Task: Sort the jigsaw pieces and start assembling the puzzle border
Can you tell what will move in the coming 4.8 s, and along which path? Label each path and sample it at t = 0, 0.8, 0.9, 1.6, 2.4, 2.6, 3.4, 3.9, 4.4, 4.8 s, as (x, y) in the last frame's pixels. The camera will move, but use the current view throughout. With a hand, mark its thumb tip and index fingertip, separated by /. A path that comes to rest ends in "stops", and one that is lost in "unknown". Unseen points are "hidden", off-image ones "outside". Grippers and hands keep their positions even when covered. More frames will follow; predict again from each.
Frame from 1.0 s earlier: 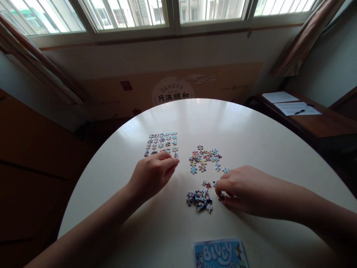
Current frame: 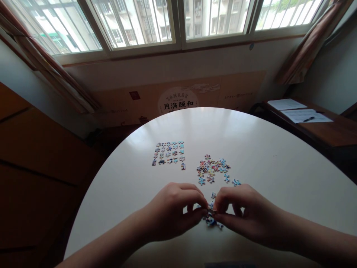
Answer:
pink edge jigsaw piece: (210, 208) (170, 169) (169, 172) (172, 172) (178, 168) stops
red edge jigsaw piece: (218, 198) (218, 198) (218, 198) (218, 198) (218, 198) (218, 198) (218, 198) (218, 198) (204, 192) (168, 180)
left hand: (206, 211)/(208, 217) (168, 170)/(166, 176) (168, 171)/(161, 181) (168, 172)/(174, 174) (176, 168)/(179, 169) (176, 168)/(179, 168) (192, 188)/(193, 191) (196, 197)/(204, 195) (192, 195)/(204, 192) (164, 179)/(165, 185)
right hand: (217, 219)/(218, 220) (231, 190)/(219, 187) (230, 191)/(218, 190) (235, 185)/(221, 180) (235, 164)/(228, 165) (231, 188)/(223, 192) (223, 198)/(219, 201) (224, 189)/(214, 190) (228, 182)/(218, 185) (227, 183)/(218, 185)

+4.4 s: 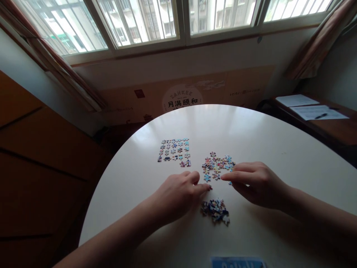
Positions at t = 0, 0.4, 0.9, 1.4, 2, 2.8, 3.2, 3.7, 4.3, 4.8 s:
red edge jigsaw piece: (210, 188) (174, 175) (174, 171) (175, 166) (176, 165) hidden hidden hidden hidden hidden
left hand: (198, 191)/(209, 189) (170, 174)/(171, 181) (170, 171)/(172, 174) (171, 167)/(176, 168) (174, 166)/(177, 166) (180, 167)/(182, 166) (186, 167)/(188, 164) (186, 167)/(188, 164) (179, 167)/(181, 164) (178, 162)/(172, 167)

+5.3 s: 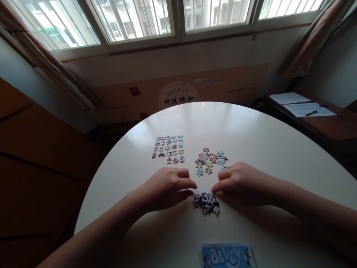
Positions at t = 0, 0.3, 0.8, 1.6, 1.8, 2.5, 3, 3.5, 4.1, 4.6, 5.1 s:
blue-gray edge jigsaw piece: hidden (211, 196) (201, 183) (175, 186) (172, 185) (158, 172) (160, 164) stops
left hand: (191, 192)/(195, 190) (193, 194)/(200, 193) (192, 192)/(201, 195) (167, 183)/(166, 193) (160, 184)/(157, 190) (154, 175)/(158, 175) (156, 166)/(160, 168) (159, 164)/(163, 165) (161, 161)/(161, 165) (191, 197)/(197, 198) (195, 197)/(200, 199)
right hand: (221, 192)/(215, 197) (226, 193)/(216, 202) (217, 184)/(207, 188) (222, 174)/(211, 174) (223, 173)/(210, 172) (223, 175)/(213, 177) (222, 176)/(213, 178) (223, 176)/(212, 177) (223, 175)/(214, 179) (227, 200)/(212, 206) (221, 197)/(209, 201)

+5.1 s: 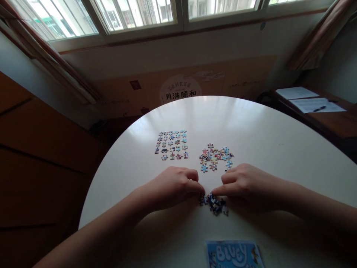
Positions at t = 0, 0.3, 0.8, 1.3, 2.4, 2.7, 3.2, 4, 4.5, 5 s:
gray patterned edge jigsaw piece: (202, 197) (200, 194) (195, 184) (184, 179) (156, 163) (155, 162) (156, 159) stops
navy and white jigsaw piece: (213, 198) (215, 191) (218, 187) (218, 187) (218, 187) (218, 187) (218, 187) (218, 184) (211, 182) (208, 177)
orange and navy jigsaw piece: (212, 194) (213, 184) (222, 179) (221, 180) (219, 182) (219, 182) (219, 182) (219, 182) (218, 173) (219, 172)
left hand: (199, 193)/(204, 196) (198, 190)/(200, 194) (188, 181)/(197, 181) (178, 181)/(177, 185) (152, 166)/(155, 163) (149, 166)/(153, 168) (153, 162)/(153, 165) (198, 186)/(216, 189) (194, 183)/(209, 186) (195, 197)/(202, 201)
right hand: (227, 194)/(213, 197) (226, 184)/(215, 185) (232, 172)/(227, 176) (228, 181)/(222, 183) (225, 182)/(221, 186) (226, 182)/(223, 187) (225, 181)/(222, 187) (232, 166)/(227, 171) (227, 178)/(219, 180) (227, 199)/(231, 200)

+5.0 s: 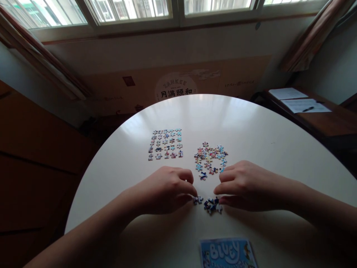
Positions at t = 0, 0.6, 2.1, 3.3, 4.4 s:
lavender blue jigsaw piece: (198, 199) (190, 190) hidden (189, 193) (139, 166)
dark blue jigsaw piece: (216, 202) (220, 190) (216, 186) stops
left hand: (189, 196)/(196, 200) (187, 196)/(183, 194) (194, 205)/(199, 213) (181, 195)/(189, 197) (132, 171)/(135, 172)
right hand: (221, 198)/(225, 198) (224, 198)/(225, 194) (219, 198)/(221, 196) (225, 167)/(222, 168) (227, 168)/(222, 168)

